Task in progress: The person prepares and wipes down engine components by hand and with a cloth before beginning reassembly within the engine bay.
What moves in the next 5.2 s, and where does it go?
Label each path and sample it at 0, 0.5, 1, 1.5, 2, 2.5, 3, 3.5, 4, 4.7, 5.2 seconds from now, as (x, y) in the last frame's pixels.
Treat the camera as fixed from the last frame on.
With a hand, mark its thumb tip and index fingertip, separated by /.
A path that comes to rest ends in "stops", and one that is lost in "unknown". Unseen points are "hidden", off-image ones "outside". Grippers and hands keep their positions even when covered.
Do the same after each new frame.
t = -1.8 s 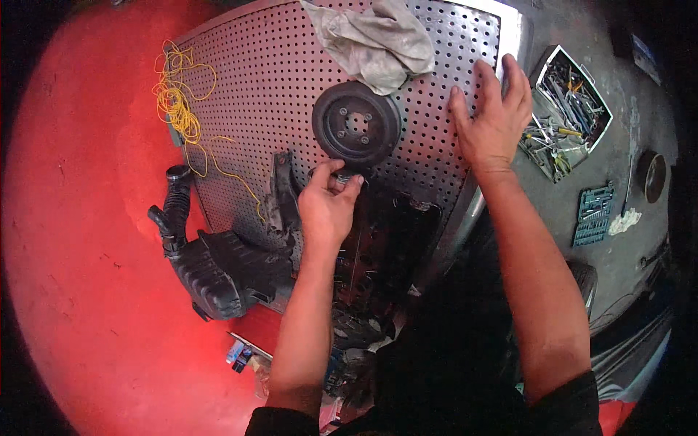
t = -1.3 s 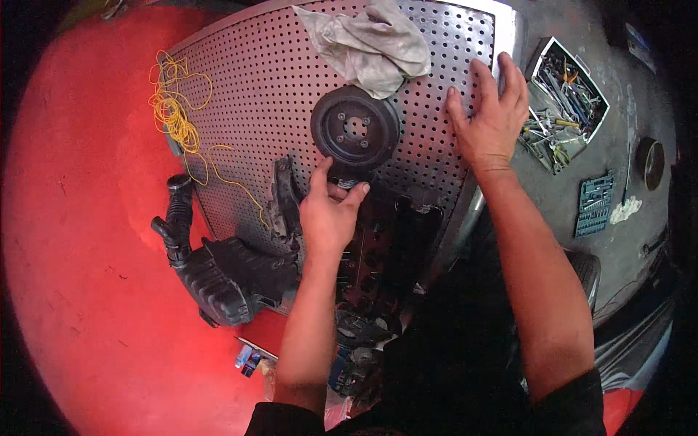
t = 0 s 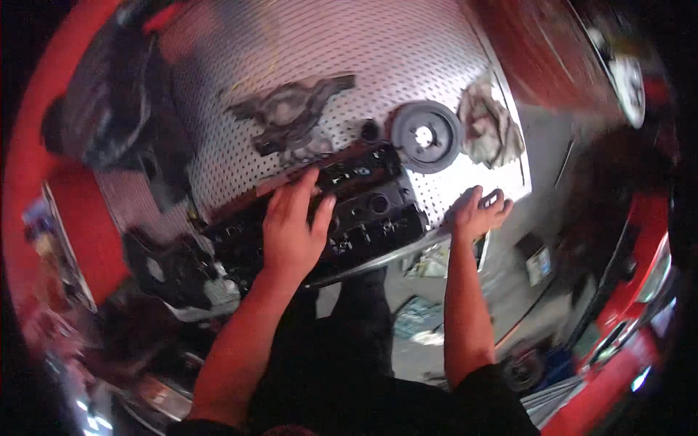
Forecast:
black engine valve cover: (325, 218) (309, 232) (310, 233) (309, 232) (310, 231) (325, 215) (343, 231) (359, 246) (314, 435) (253, 432) (221, 417)
left hand: (331, 206)/(315, 174) (321, 278)/(305, 251) (319, 278)/(306, 252) (316, 278)/(304, 252) (314, 278)/(302, 251) (331, 239)/(313, 209) (377, 155)/(366, 151) (367, 287)/(356, 266) outside outside/(167, 415) (172, 423)/(158, 405)
right hand: (476, 186)/(501, 191) (432, 154)/(443, 146) (444, 151)/(444, 148) (432, 145)/(437, 145) (427, 145)/(431, 145) (408, 182)/(407, 171) (375, 209)/(381, 186) (385, 349)/(412, 315) outside outside outside

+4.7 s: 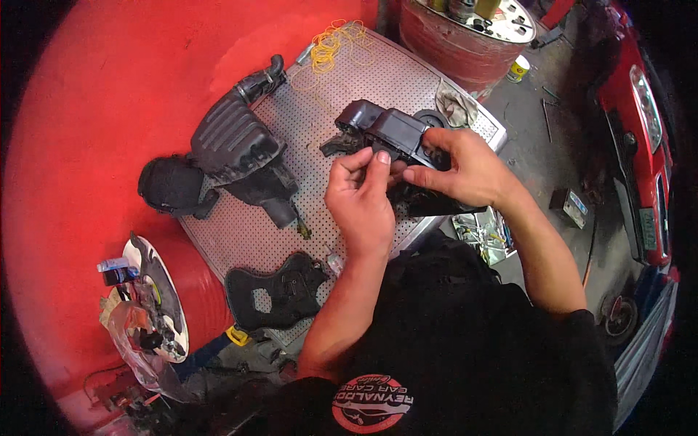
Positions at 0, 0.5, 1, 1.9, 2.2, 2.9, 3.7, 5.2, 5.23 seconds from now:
black engine valve cover: (406, 153) (392, 147) (392, 146) (380, 149) (373, 146) (369, 154) (354, 168) (362, 174) (363, 174)
left hand: (378, 154)/(370, 152) (370, 161)/(363, 156) (367, 159)/(362, 161) (362, 176)/(345, 163) (361, 176)/(358, 149) (355, 187)/(356, 166) (341, 206)/(340, 193) (340, 192)/(360, 202) (339, 191)/(360, 201)
right hand: (412, 180)/(435, 163) (410, 175)/(433, 160) (408, 176)/(434, 165) (396, 182)/(421, 171) (388, 180)/(415, 168) (379, 189)/(394, 135) (362, 203)/(382, 146) (366, 213)/(395, 148) (365, 212)/(394, 147)

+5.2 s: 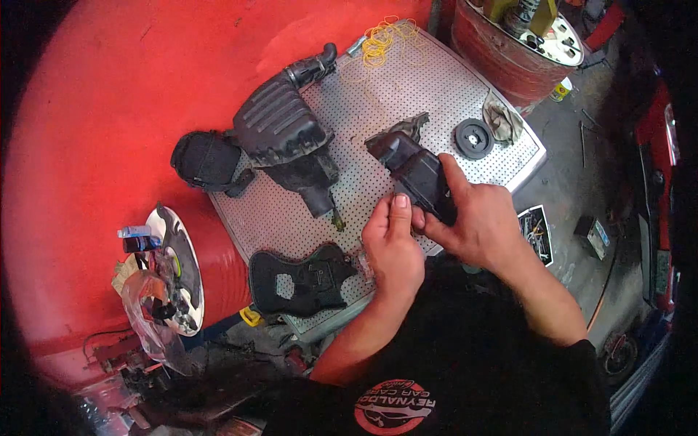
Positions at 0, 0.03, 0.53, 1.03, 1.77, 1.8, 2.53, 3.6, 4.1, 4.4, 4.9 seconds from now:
black engine valve cover: (419, 180) (420, 180) (417, 181) (419, 184) (451, 190) (453, 190) (463, 190) (479, 189) (480, 187) (487, 181) (487, 208)
left hand: (395, 194)/(413, 207) (395, 193)/(413, 206) (391, 205)/(404, 212) (390, 202)/(404, 205) (430, 191)/(430, 156) (432, 193)/(434, 161) (435, 203)/(440, 175) (455, 197)/(460, 174) (461, 186)/(472, 165) (459, 192)/(468, 167) (453, 222)/(456, 196)
right hand: (418, 219)/(451, 158) (418, 218)/(451, 158) (418, 218)/(448, 156) (420, 225)/(446, 160) (458, 229)/(474, 153) (457, 229)/(474, 152) (459, 233)/(477, 209) (481, 221)/(499, 209) (488, 212)/(511, 197) (483, 218)/(508, 196) (477, 252)/(508, 207)

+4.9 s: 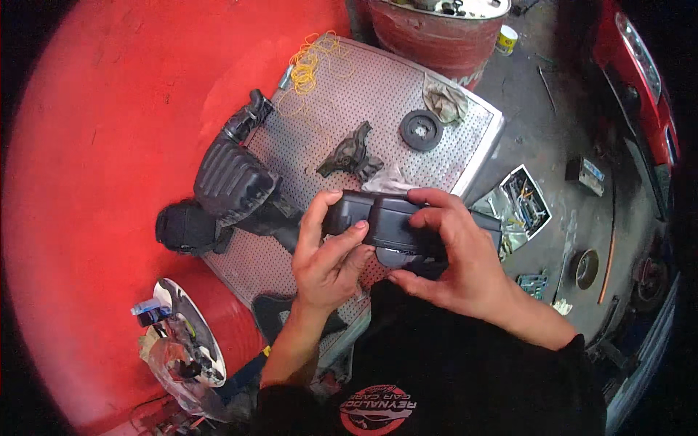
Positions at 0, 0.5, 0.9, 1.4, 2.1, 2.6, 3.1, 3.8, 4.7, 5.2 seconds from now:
black engine valve cover: (401, 226) (402, 227) (400, 228) (411, 227) (405, 224) (419, 228) (421, 222) (431, 237) stops
left hand: (375, 247)/(365, 225) (376, 260)/(365, 237) (371, 267)/(361, 242) (396, 293)/(373, 248) (402, 297)/(372, 246) (404, 297)/(377, 251) (409, 289)/(383, 246) (398, 313)/(395, 278) (408, 307)/(421, 283) (416, 297)/(432, 278)
right hand: (401, 273)/(418, 221) (406, 285)/(417, 243) (416, 281)/(418, 253) (420, 289)/(425, 269) (426, 286)/(426, 259) (431, 291)/(438, 269) (433, 286)/(441, 270) (449, 305)/(463, 286) (443, 313)/(455, 266) (446, 312)/(464, 263)

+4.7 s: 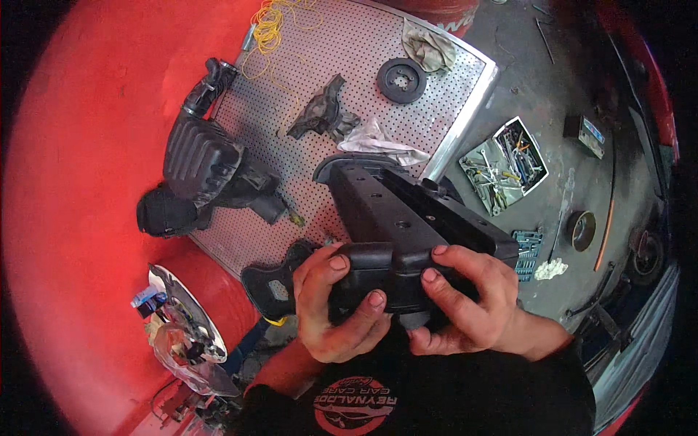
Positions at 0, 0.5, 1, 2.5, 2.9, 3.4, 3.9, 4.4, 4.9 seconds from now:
black engine valve cover: (404, 231) (397, 232) (394, 216) (366, 196) (355, 160) (332, 164) (331, 163) (325, 167) (316, 181)
left hand: (378, 306)/(385, 294) (386, 297)/(397, 290) (369, 251)/(391, 225) (280, 212)/(246, 163) (393, 240)/(357, 193) (360, 218)/(354, 190) (370, 220)/(359, 195) (347, 225)/(347, 201) (315, 251)/(304, 228)
right hand: (413, 323)/(427, 273) (416, 321)/(439, 268) (422, 276)/(449, 199) (430, 256)/(421, 190) (415, 214)/(392, 152) (388, 224)/(366, 156) (388, 232)/(370, 159) (381, 239)/(364, 167) (371, 253)/(343, 186)

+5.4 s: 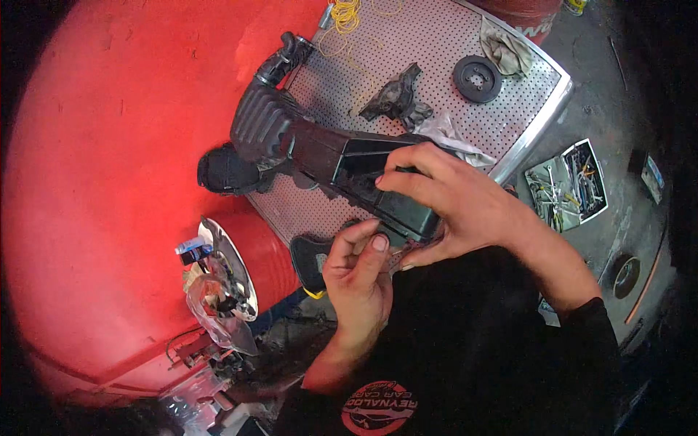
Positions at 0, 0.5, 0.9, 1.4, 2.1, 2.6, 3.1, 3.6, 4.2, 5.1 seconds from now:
black engine valve cover: (362, 174) (366, 162) (378, 147) (407, 142) (402, 142) (396, 147) (395, 147) (380, 145) (393, 119) (413, 102)
left hand: (372, 242)/(374, 224) (386, 239)/(357, 210) (345, 176)/(315, 108) (362, 176)/(359, 100) (367, 170)/(354, 106) (368, 167)/(348, 106) (368, 161)/(351, 104) (357, 194)/(306, 173) (457, 190)/(407, 153) (418, 155)/(384, 91)
right hand: (411, 256)/(388, 182) (420, 236)/(396, 163) (438, 214)/(416, 145) (459, 216)/(445, 144) (458, 209)/(444, 141) (444, 218)/(431, 144) (443, 222)/(429, 141) (434, 227)/(410, 148) (452, 197)/(418, 113) (472, 153)/(441, 80)

